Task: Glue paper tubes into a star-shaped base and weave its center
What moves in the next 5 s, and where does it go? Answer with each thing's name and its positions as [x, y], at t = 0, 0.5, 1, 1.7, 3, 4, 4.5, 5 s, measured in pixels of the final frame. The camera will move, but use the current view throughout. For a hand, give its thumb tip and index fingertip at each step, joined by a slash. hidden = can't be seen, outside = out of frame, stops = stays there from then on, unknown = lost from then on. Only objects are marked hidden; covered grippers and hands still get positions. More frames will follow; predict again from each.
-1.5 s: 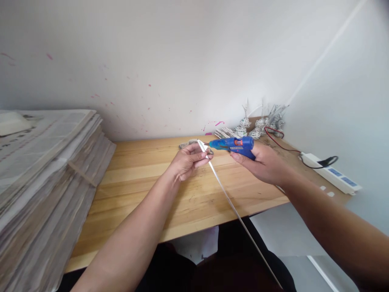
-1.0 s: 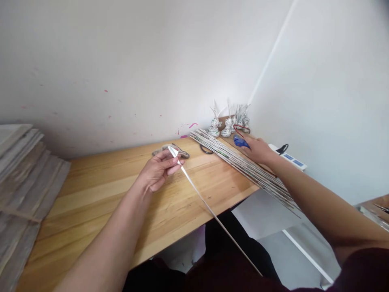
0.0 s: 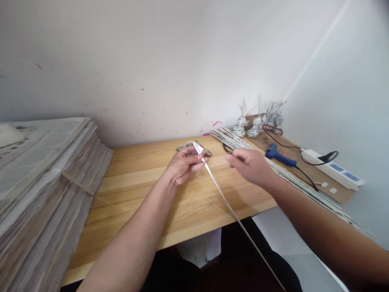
long white paper tube: [231, 208] [209, 164] [239, 208] [205, 159] [238, 210] [231, 220] [227, 211] [228, 212]
left hand: [204, 157]/[202, 148] [201, 154]/[199, 149] [201, 153]/[200, 150] [200, 152]/[197, 150] [198, 150]/[199, 148] [201, 152]/[201, 149] [199, 153]/[199, 147] [205, 156]/[203, 148]
right hand: [227, 156]/[237, 165] [205, 165]/[208, 170] [204, 162]/[206, 174] [205, 162]/[203, 170] [206, 160]/[205, 173] [206, 163]/[202, 178] [282, 158]/[281, 153] [280, 153]/[280, 146]

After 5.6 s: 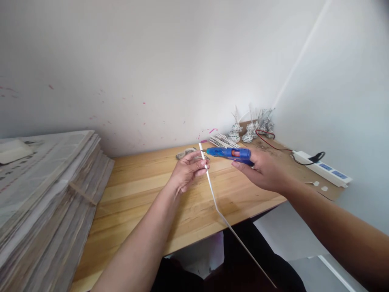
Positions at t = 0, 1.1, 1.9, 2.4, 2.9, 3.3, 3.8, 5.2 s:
blue hot glue gun: [233, 153] [233, 154] [246, 152] [268, 151] [269, 154] [269, 157] stops
long white paper tube: [225, 220] [225, 219] [227, 220] [224, 222] [224, 224] [223, 221] [232, 217] [240, 211]
left hand: [207, 162]/[203, 154] [207, 161]/[203, 150] [207, 162]/[203, 153] [206, 164]/[204, 157] [206, 164]/[204, 157] [205, 162]/[203, 155] [203, 159]/[199, 153] [198, 161]/[200, 152]
right hand: [234, 163]/[232, 161] [234, 163]/[233, 160] [254, 155]/[243, 145] [272, 152]/[268, 145] unknown

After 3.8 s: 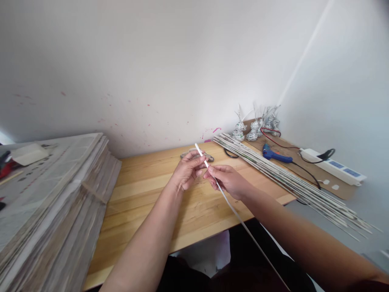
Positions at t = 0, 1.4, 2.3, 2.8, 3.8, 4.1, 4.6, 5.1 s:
long white paper tube: [238, 216] [242, 215] [257, 214] [258, 218] [226, 185] stops
left hand: [207, 158]/[204, 153] [202, 161]/[205, 152] [202, 154]/[203, 154] [207, 157]/[211, 157] [214, 168]/[213, 168] [212, 165]/[210, 164] [215, 170]/[212, 168] [211, 166]/[207, 168]
right hand: [208, 167]/[206, 178] [215, 165]/[214, 174] [214, 168]/[213, 180] [213, 167]/[213, 176] [225, 182]/[226, 193] [224, 181]/[225, 192] [225, 183]/[224, 192] [226, 184]/[224, 192]

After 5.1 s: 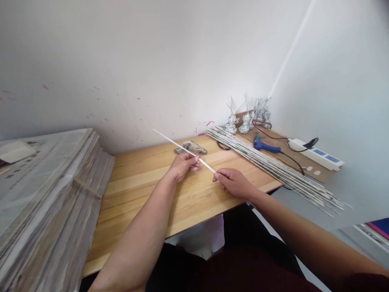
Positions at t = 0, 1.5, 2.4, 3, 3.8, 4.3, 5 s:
long white paper tube: [213, 171] [252, 160] [258, 152] stops
crumpled gray rag: [191, 148] [191, 148] [185, 147] [180, 150] [149, 145] [152, 143] [185, 152]
left hand: [202, 157]/[199, 160] [188, 153]/[190, 155] [184, 148]/[185, 156] [174, 146]/[174, 147] [136, 147]/[138, 150] [140, 142]/[140, 149] [182, 146]/[179, 142]
right hand: [217, 174]/[215, 181] [242, 152]/[246, 154] [188, 150]/[191, 142] [179, 146]/[181, 151] [207, 141]/[205, 140] [198, 143]/[199, 144] [183, 150]/[183, 153]

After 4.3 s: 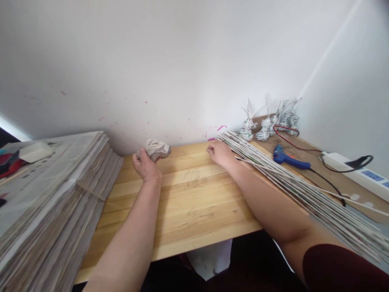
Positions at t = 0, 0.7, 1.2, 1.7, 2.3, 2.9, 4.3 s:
long white paper tube: [286, 178] [286, 178] [286, 178] [263, 166] [280, 164] [281, 173] [262, 183]
crumpled gray rag: [156, 149] [189, 161] [180, 161] [176, 167] [154, 157] [172, 160] [186, 158]
left hand: [143, 148]/[143, 154] [186, 155]/[184, 149] [181, 153]/[180, 152] [179, 155]/[174, 152] [140, 148]/[148, 153] [162, 146]/[167, 151] [182, 153]/[182, 154]
right hand: [207, 150]/[207, 152] [187, 159]/[188, 162] [197, 158]/[199, 158] [204, 156]/[204, 155] [214, 142]/[215, 143] [222, 147]/[223, 145] [191, 154]/[194, 161]

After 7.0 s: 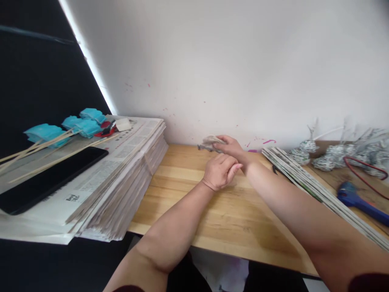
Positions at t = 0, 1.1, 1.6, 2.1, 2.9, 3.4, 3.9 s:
long white paper tube: [316, 220] [316, 220] [316, 220] [309, 228] [369, 262] stops
crumpled gray rag: [212, 144] [182, 150] stops
left hand: [241, 165]/[238, 167] [223, 157]/[220, 165] [224, 166]/[221, 166] [229, 189]/[223, 183] [226, 204]/[223, 199] stops
right hand: [213, 145]/[212, 139] [333, 217]/[329, 219] [354, 238]/[350, 236] [328, 249]/[332, 250] outside outside outside

